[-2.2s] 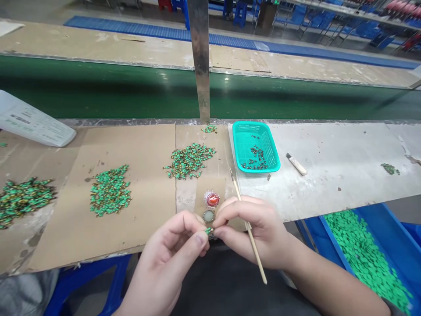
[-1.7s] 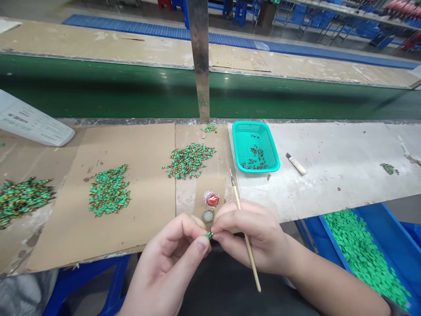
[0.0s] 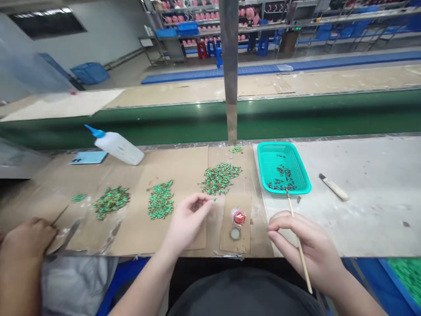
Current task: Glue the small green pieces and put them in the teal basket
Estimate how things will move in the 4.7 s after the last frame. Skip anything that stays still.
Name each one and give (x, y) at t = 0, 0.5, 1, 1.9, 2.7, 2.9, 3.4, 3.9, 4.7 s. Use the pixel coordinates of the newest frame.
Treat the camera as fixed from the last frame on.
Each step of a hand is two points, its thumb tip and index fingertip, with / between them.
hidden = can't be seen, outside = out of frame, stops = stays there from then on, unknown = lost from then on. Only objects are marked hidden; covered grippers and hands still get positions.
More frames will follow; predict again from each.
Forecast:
wooden glue brush: (299, 240) (301, 242) (294, 243) (320, 241) (300, 230) (301, 228) (292, 223) (270, 203) (270, 208)
small green piece: hidden hidden hidden hidden (170, 183) (180, 199) (194, 215) (219, 227) (220, 228)
left hand: (215, 198)/(213, 202) (225, 180)/(224, 168) (240, 179)/(241, 167) (182, 179)/(178, 172) (169, 178)/(168, 178) (179, 196)/(177, 195) (200, 218)/(199, 217) (223, 232)/(217, 233) (221, 228)/(219, 235)
right hand: (270, 229)/(268, 236) (275, 230)/(274, 239) (274, 232)/(273, 241) (303, 222)/(281, 223) (276, 216)/(269, 218) (275, 216)/(270, 217) (272, 214)/(264, 215) (258, 204)/(260, 209) (255, 209)/(260, 212)

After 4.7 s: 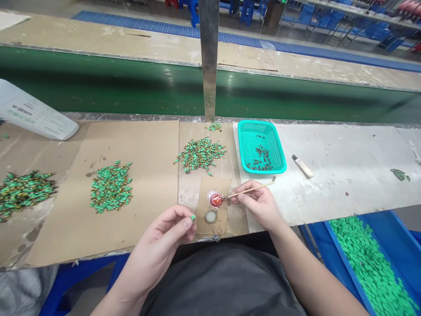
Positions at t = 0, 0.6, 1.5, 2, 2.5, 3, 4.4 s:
wooden glue brush: (248, 190) (247, 195) (258, 215) (263, 214) (266, 219) (266, 219) (274, 225)
small green piece: (193, 217) (198, 219) (205, 236) (204, 242) stops
left hand: (194, 217)/(192, 224) (203, 217)/(197, 229) (206, 235)/(204, 243) (205, 240)/(204, 247) (205, 243)/(204, 248) (205, 241)/(204, 247) (207, 242)/(205, 251)
right hand: (233, 193)/(237, 195) (241, 194)/(245, 200) (234, 224)/(238, 228) (235, 225)/(240, 230) (234, 234)/(237, 237) (235, 232)/(240, 237) (227, 244)/(227, 248)

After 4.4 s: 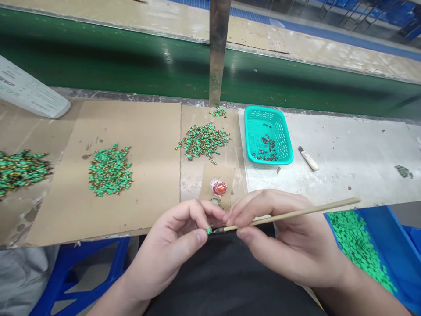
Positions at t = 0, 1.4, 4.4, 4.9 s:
wooden glue brush: (286, 216) (282, 210) (252, 142) (274, 206)
small green piece: (209, 231) (208, 236) hidden (215, 217)
right hand: (234, 233)/(236, 236) (237, 227)/(241, 231) (239, 146)/(241, 140) (232, 210)/(235, 210)

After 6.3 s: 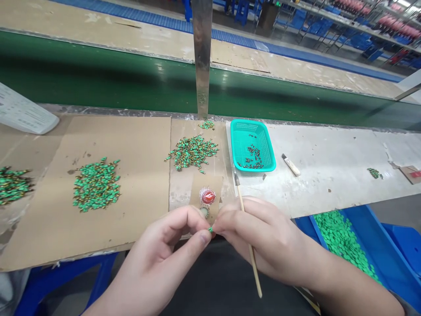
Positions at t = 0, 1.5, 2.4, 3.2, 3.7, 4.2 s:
wooden glue brush: (248, 233) (249, 237) (248, 240) (252, 214) (280, 221) (265, 193)
small green piece: (210, 230) (212, 236) (215, 237) (183, 161) hidden hidden
left hand: (213, 226)/(208, 243) (212, 230)/(204, 252) (212, 232)/(205, 250) (187, 159)/(183, 155) (106, 157)/(96, 151) (108, 144)/(99, 142)
right hand: (222, 228)/(214, 237) (221, 235)/(217, 249) (222, 235)/(217, 252) (230, 209)/(231, 218) (264, 202)/(249, 205) (245, 189)/(238, 190)

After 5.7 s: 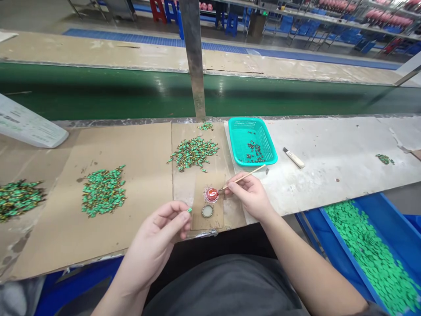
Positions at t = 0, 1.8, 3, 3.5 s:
wooden glue brush: (242, 177) (257, 191) (262, 214) (268, 215)
small green piece: (190, 210) (208, 213) (207, 239) (209, 242)
left hand: (195, 211)/(189, 214) (205, 218)/(196, 230) (210, 236)/(206, 243) (211, 241)/(208, 247)
right hand: (226, 182)/(230, 185) (235, 194)/(239, 195) (229, 229)/(238, 234) (233, 231)/(242, 234)

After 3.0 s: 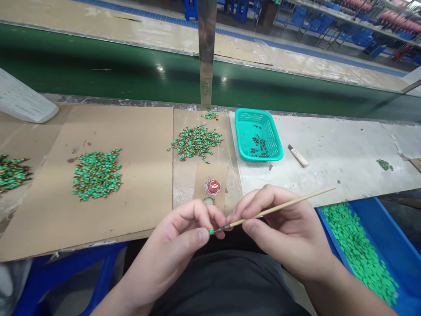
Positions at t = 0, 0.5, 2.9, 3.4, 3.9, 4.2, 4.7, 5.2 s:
wooden glue brush: (274, 209) (281, 211) (254, 133) (279, 208) (283, 236) (285, 242) (284, 243) (296, 246)
small green piece: (211, 232) (213, 235) hidden (216, 224) (233, 240) (235, 246) (234, 250) (229, 250)
tiny dark brown part: hidden hidden hidden (244, 206) (243, 242) (244, 252) (239, 250) (236, 249)
right hand: (236, 223)/(247, 229) (241, 225)/(252, 230) (242, 137)/(245, 133) (238, 208)/(244, 209) (243, 245)/(244, 249) (240, 253)/(246, 266) (236, 252)/(243, 274) (240, 262)/(244, 261)

